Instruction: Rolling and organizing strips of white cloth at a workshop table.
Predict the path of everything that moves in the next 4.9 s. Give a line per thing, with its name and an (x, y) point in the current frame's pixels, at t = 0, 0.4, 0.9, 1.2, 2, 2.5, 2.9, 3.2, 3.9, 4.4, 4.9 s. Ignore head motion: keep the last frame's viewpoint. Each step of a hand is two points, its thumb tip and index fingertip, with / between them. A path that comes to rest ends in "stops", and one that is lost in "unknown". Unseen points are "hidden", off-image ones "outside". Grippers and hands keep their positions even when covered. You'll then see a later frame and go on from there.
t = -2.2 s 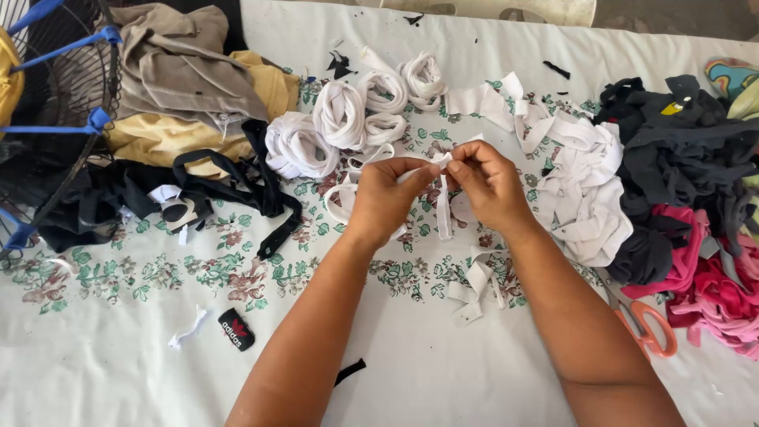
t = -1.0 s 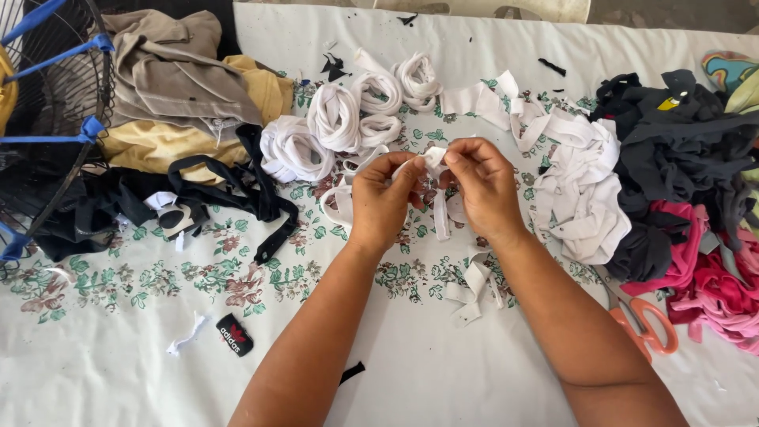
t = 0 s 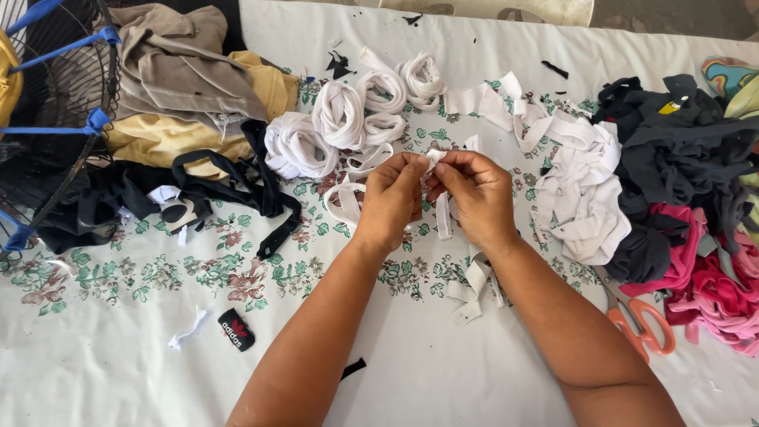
long knotted white cloth strip: (433, 163) (439, 169) (434, 171) (435, 171) (446, 167) (434, 162) (431, 162) (435, 164) (445, 172) (467, 186) (470, 185)
left hand: (420, 160)/(430, 171) (426, 170)/(428, 187) (431, 180)/(435, 189) (432, 186)/(434, 191) (442, 176)/(443, 170) (429, 181)/(426, 172) (434, 183)/(433, 177) (435, 181)/(435, 173) (433, 177)/(435, 166) (458, 195)/(457, 184) (461, 199)/(454, 191)
right hand: (442, 168)/(437, 164) (453, 166)/(457, 161) (443, 182)/(439, 165) (440, 174)/(446, 172) (461, 154)/(455, 157) (441, 170)/(447, 144) (440, 171)/(470, 125) (448, 166)/(475, 128) (451, 165)/(445, 151) (476, 141)/(449, 146) (497, 150)/(471, 157)

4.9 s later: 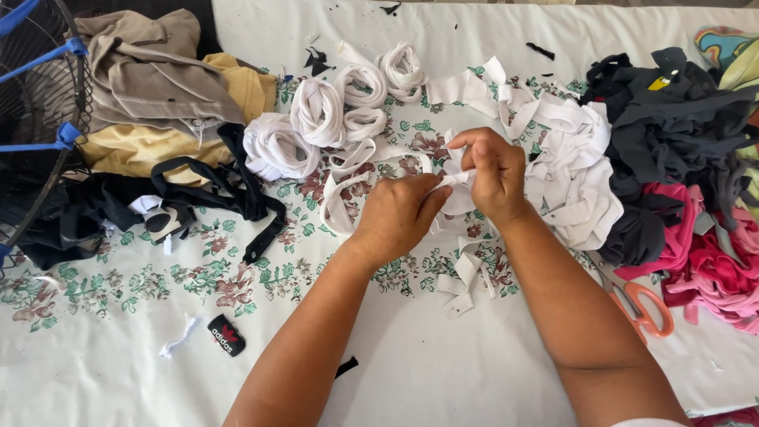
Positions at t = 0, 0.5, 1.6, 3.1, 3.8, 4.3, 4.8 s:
long knotted white cloth strip: (455, 179) (474, 181) (437, 164) (477, 182) (485, 158) (449, 156) (437, 134)
left hand: (447, 194)/(441, 185) (481, 223)/(458, 238) (419, 164)/(426, 172) (432, 170)/(439, 211) (466, 173)/(441, 148) (455, 175)/(429, 133) (342, 134)/(350, 147)
right hand: (480, 142)/(456, 149) (495, 112)/(484, 133) (454, 153)/(449, 165) (526, 54)/(512, 81) (551, 44)/(539, 83) (464, 121)/(473, 160) (535, 86)/(524, 94)

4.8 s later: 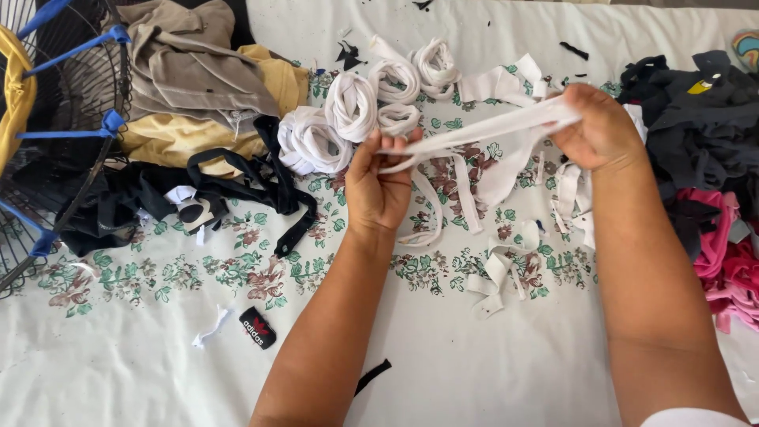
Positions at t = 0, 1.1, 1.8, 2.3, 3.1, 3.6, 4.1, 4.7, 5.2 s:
long knotted white cloth strip: (468, 134) (540, 178) (504, 124) (471, 180) (481, 138) (489, 154) (521, 171) (527, 187) (529, 186)
left hand: (372, 132)/(381, 146) (511, 192)/(489, 237) (455, 178)/(451, 179) (470, 196)/(469, 188) (388, 159)/(402, 151) (463, 163)/(455, 197) (510, 203)/(471, 244) (543, 237)/(500, 281) (519, 202)/(494, 260)
right hand: (573, 88)/(560, 96) (633, 42)/(604, 61) (647, 1)/(622, 32) (461, 169)/(470, 172) (581, 110)/(566, 134) (589, 83)/(590, 102) (616, 69)/(609, 62) (614, 74)/(611, 79) (611, 76)/(607, 82)

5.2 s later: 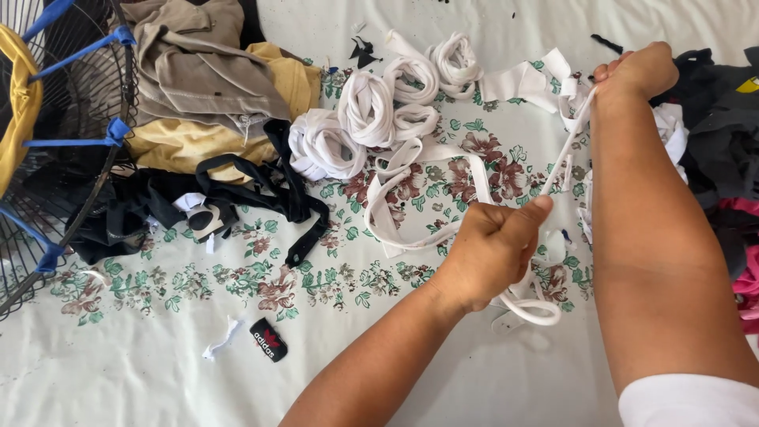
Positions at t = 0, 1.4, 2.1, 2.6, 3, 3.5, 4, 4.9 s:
long knotted white cloth strip: (553, 178) (435, 164) (458, 125) (459, 145) (436, 151) (472, 172) (452, 164) (458, 160)
left hand: (544, 198)/(515, 261) (388, 148)/(381, 136) (442, 150)/(433, 121) (436, 154)/(432, 140) (413, 139)/(432, 135) (475, 188)/(475, 135) (316, 124)/(328, 139) (422, 146)/(382, 91)
right hand: (647, 55)/(642, 61) (517, 152)/(516, 112) (488, 145)/(484, 137) (493, 144)/(489, 129) (476, 159)/(465, 154) (503, 169)/(488, 167) (570, 107)/(565, 83) (509, 152)/(518, 141)

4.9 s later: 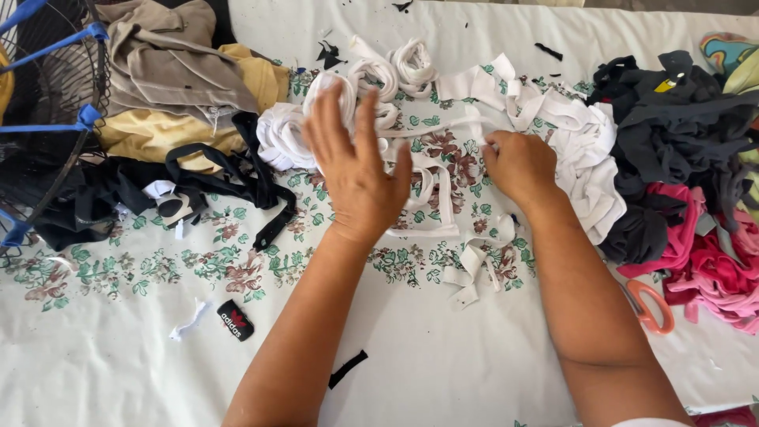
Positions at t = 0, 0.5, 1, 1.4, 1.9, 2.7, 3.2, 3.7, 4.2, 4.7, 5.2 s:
long knotted white cloth strip: (433, 160) (437, 189) (436, 166) (424, 153) (420, 171) (437, 154) (439, 162) (453, 175) (460, 152) (474, 122) (474, 121)
left hand: (401, 140)/(368, 87) (424, 179)/(453, 122) (414, 164)/(418, 158) (407, 147)/(403, 150) (422, 161)/(414, 162) (418, 165)/(411, 162) (414, 151)/(409, 149) (433, 165)/(425, 165) (428, 170)/(427, 162) (440, 174)/(433, 169) (435, 171)/(428, 170)
right hand: (477, 152)/(485, 144) (454, 195)/(445, 186) (460, 168)/(465, 165) (467, 150)/(458, 140) (485, 130)/(478, 118) (522, 123)/(503, 146) (459, 170)/(448, 196) (473, 166)/(461, 197) (545, 117)/(453, 164) (571, 104)/(455, 123) (576, 101)/(463, 107)

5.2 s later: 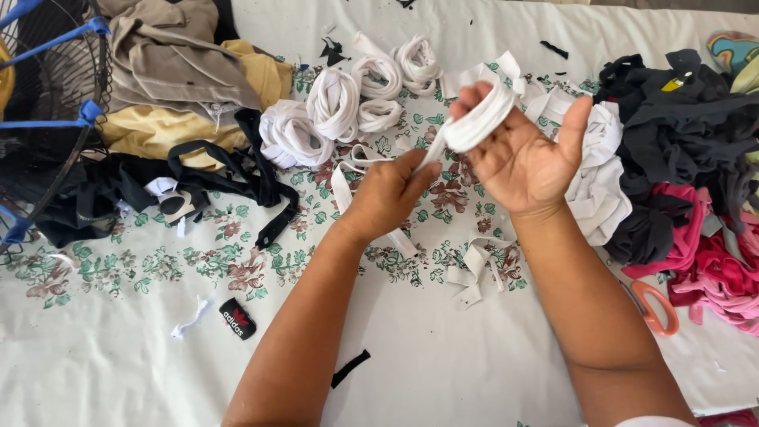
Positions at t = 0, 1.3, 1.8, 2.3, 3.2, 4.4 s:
long knotted white cloth strip: (479, 119) (450, 170) (421, 122) (390, 97) (383, 89) (383, 89)
short flat white cloth strip: (518, 83) (518, 83) (518, 83) (505, 113) (462, 168) (429, 138)
left hand: (437, 169)/(431, 168) (439, 171)/(431, 139) (404, 115)/(395, 96) (377, 82)/(356, 54) (443, 165)/(444, 142) (369, 131)/(371, 114)
right hand: (583, 99)/(468, 104) (457, 148)/(447, 132) (478, 133)/(493, 109) (499, 131)/(500, 127) (480, 147)/(473, 142) (482, 141)/(477, 148)

